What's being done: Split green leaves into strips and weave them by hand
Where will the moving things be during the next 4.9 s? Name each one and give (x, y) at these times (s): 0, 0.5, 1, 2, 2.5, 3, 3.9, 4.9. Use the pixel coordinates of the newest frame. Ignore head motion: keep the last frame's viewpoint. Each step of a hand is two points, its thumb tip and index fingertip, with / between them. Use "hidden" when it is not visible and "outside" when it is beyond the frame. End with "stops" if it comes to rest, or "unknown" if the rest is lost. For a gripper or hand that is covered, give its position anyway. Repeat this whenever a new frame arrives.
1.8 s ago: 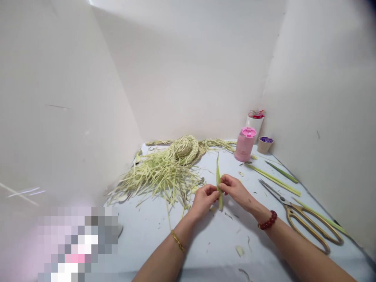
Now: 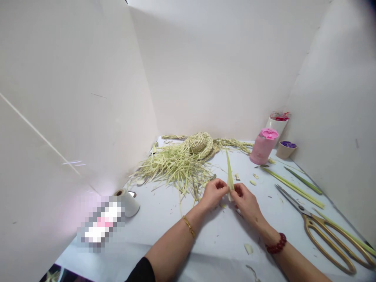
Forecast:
green leaf strip: (230, 175) (230, 176) (238, 177) (233, 177) (243, 178) (238, 181) (234, 180) (238, 181)
left hand: (229, 189)/(226, 189) (233, 192)/(227, 193) (236, 194)/(231, 193) (234, 192)/(230, 191) (233, 187)/(228, 186) (232, 190)/(230, 190) (235, 192)/(231, 194) (234, 199)/(231, 199)
right hand: (231, 191)/(233, 194) (233, 191)/(236, 195) (234, 189)/(236, 192) (264, 175)/(263, 177) (237, 186)/(242, 193) (233, 189)/(233, 196) (233, 191)/(233, 197) (237, 191)/(238, 191)

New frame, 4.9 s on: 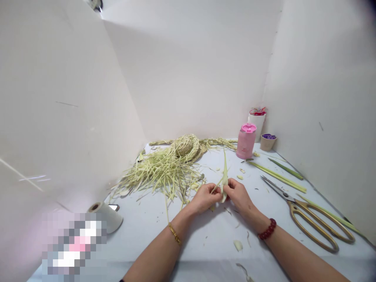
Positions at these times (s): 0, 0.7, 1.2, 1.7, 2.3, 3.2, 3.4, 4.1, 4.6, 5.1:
green leaf strip: (224, 179) (227, 186) (223, 174) (223, 176) (218, 178) (221, 175) (221, 177) (234, 188) (219, 176) (238, 175)
left hand: (221, 198)/(219, 198) (223, 202)/(220, 200) (221, 187)/(215, 188) (217, 186)/(215, 186) (219, 186)/(216, 190) (223, 187)/(217, 191) (221, 190)/(216, 192) (228, 204)/(219, 203) (223, 190)/(216, 191) (219, 186)/(215, 185)
right hand: (225, 189)/(225, 189) (258, 168)/(259, 170) (221, 184)/(226, 191) (218, 186)/(222, 194) (221, 190)/(224, 196) (221, 189)/(223, 194) (222, 189)/(223, 192) (253, 170)/(254, 170) (222, 184)/(224, 187) (233, 181)/(234, 186)

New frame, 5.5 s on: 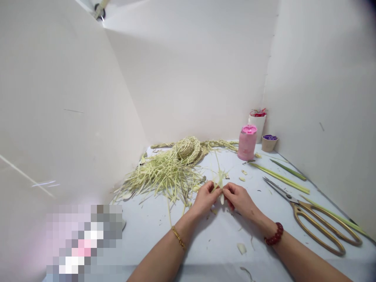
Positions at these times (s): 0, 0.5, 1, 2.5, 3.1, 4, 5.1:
green leaf strip: (220, 180) (219, 180) (219, 181) (220, 180) (224, 191) (222, 185) (250, 193)
left hand: (222, 190)/(216, 193) (221, 192)/(216, 195) (225, 194)/(219, 193) (224, 192)/(218, 192) (221, 190)/(220, 190) (226, 198)/(226, 205) (225, 195)/(221, 194)
right hand: (224, 191)/(226, 197) (223, 192)/(226, 198) (224, 193)/(226, 195) (222, 187)/(224, 192) (229, 188)/(232, 193) (220, 189)/(219, 194) (245, 169)/(244, 175)

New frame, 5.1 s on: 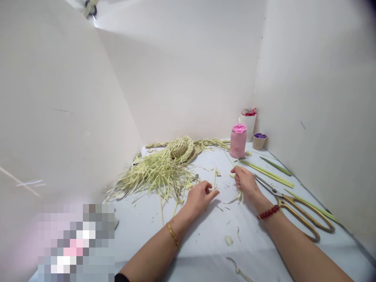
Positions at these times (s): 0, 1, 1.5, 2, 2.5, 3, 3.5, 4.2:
green leaf strip: (239, 190) (219, 183) (208, 186) (202, 187) (195, 202) (196, 205) (195, 204) (192, 203)
left hand: (215, 192)/(212, 191) (220, 198)/(214, 196) (205, 176)/(207, 179) (193, 171)/(193, 174) (199, 173)/(198, 177) (203, 178)/(203, 179) (202, 181)/(204, 180) (195, 172)/(200, 179)
right hand: (234, 167)/(234, 172) (219, 175)/(221, 179) (208, 187)/(212, 192) (210, 190)/(213, 199) (234, 180)/(233, 183) (227, 178)/(226, 180) (225, 179)/(224, 184) (233, 175)/(231, 172)

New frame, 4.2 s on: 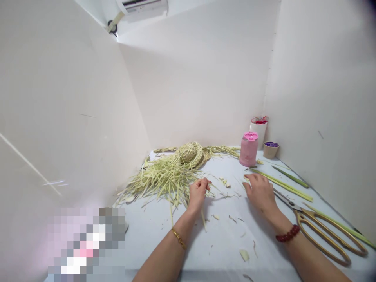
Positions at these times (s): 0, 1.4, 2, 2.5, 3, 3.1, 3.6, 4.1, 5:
green leaf strip: (203, 210) (224, 191) (227, 194) (224, 192) (224, 193) (225, 193) (224, 193) (226, 194) (223, 193)
left hand: (207, 178)/(211, 185) (225, 192)/(225, 187) (225, 196)/(230, 202) (226, 191)/(222, 187) (224, 188)/(218, 189) (225, 189)/(217, 188) (229, 196)/(225, 198) (230, 194)/(225, 196) (226, 194)/(221, 192)
right hand: (246, 183)/(243, 180) (234, 185)/(229, 187) (227, 194)/(235, 198) (225, 191)/(231, 194) (227, 189)/(229, 193) (228, 189)/(230, 193) (228, 191)/(225, 195) (229, 190)/(228, 195) (226, 194)/(227, 196)

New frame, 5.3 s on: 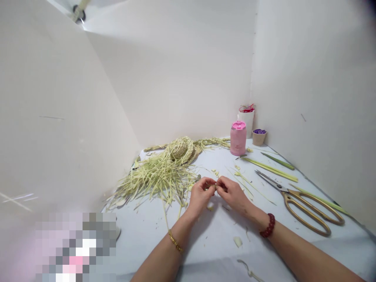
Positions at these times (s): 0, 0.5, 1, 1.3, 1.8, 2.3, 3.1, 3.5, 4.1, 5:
green leaf strip: (215, 185) (215, 185) (217, 185) (215, 186) (218, 191) (220, 188) (244, 182) (217, 183) (207, 189) (201, 190)
left hand: (215, 188)/(216, 185) (214, 187)/(214, 186) (215, 186)/(214, 187) (212, 181)/(209, 185) (215, 190)/(217, 192) (210, 189)/(214, 193) (207, 179)/(209, 171) (216, 181)/(218, 180) (193, 172)/(193, 173) (206, 178)/(204, 179)
right hand: (219, 187)/(220, 191) (219, 185)/(217, 188) (220, 186)/(220, 190) (223, 189)/(222, 191) (223, 191)/(224, 193) (225, 186)/(230, 191) (244, 176)/(245, 179) (217, 185)/(223, 190) (230, 184)/(232, 190) (227, 165)/(229, 163)

